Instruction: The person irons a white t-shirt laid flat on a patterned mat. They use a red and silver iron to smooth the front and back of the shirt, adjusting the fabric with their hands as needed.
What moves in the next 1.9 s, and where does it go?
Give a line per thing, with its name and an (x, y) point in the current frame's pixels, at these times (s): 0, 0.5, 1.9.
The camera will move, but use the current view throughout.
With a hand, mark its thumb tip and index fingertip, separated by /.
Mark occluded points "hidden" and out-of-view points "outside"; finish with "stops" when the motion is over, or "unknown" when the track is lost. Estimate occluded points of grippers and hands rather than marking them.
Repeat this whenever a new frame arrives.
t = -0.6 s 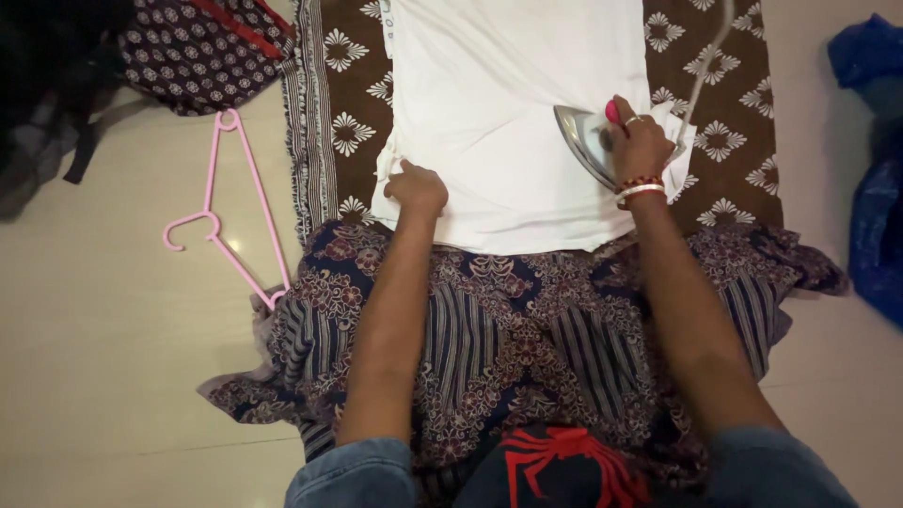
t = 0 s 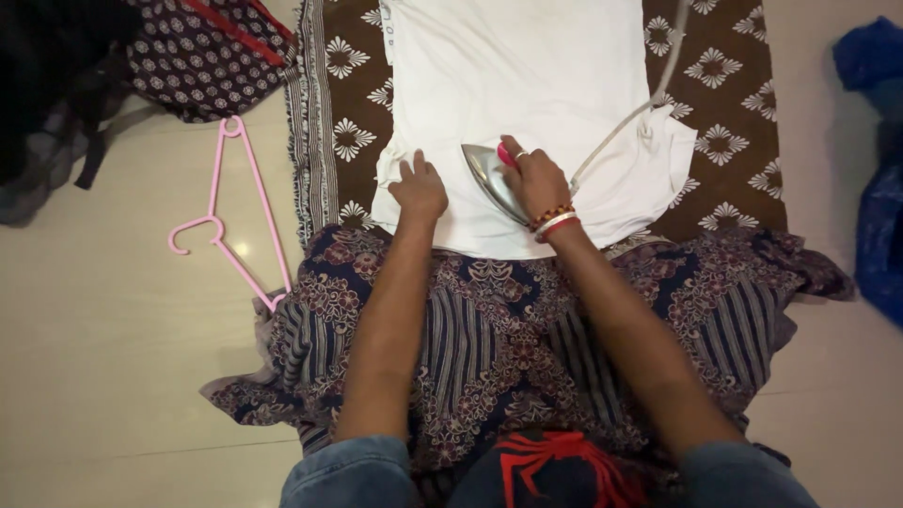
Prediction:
red and silver iron: (504, 182) (605, 142) (549, 167)
left hand: (434, 188)/(423, 163) (443, 206)/(424, 160) (448, 210)/(426, 164)
right hand: (506, 169)/(510, 140) (614, 122)/(625, 94) (539, 156)/(553, 146)

